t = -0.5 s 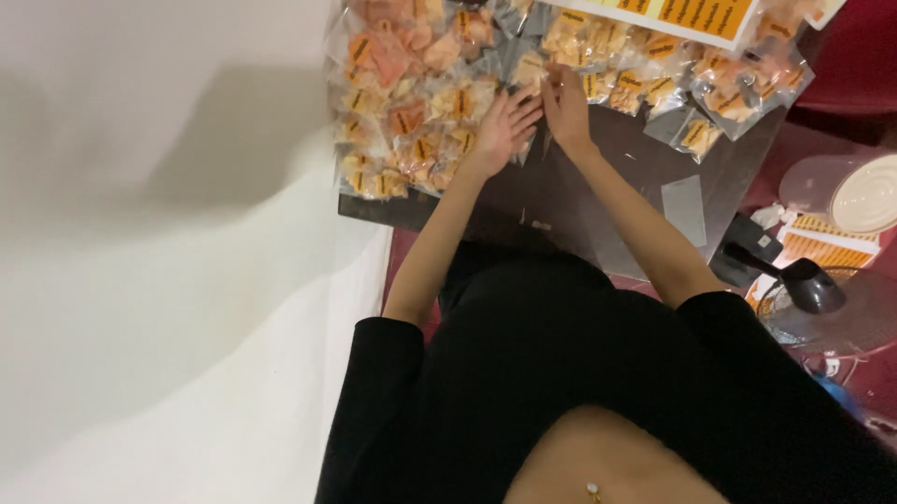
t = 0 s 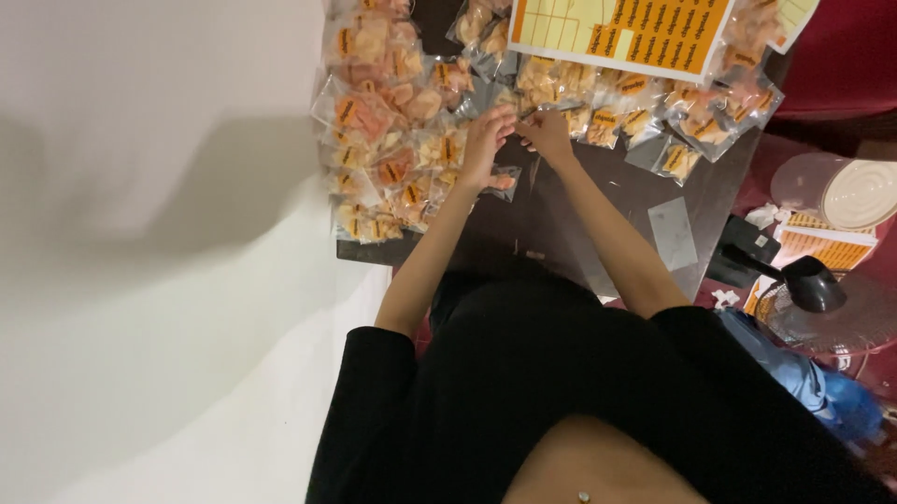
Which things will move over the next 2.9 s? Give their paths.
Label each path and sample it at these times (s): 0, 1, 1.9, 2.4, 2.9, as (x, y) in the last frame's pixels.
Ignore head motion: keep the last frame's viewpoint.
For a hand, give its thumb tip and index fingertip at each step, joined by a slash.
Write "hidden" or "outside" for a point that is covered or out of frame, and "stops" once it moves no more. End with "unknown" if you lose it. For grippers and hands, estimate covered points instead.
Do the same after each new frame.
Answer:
clear snack packet with orange label: (510, 108) (553, 128) (514, 105) stops
empty clear plastic bags: (673, 232) (673, 232) (691, 225) (706, 242) (710, 253)
left hand: (503, 118)/(508, 106) (504, 134)/(505, 97) (668, 199)/(663, 182) (672, 204)/(684, 192) (667, 200)/(682, 206)
right hand: (511, 122)/(523, 130) (580, 115)/(584, 115) (694, 250)/(701, 249) (706, 257)/(741, 252) (686, 211)/(673, 185)

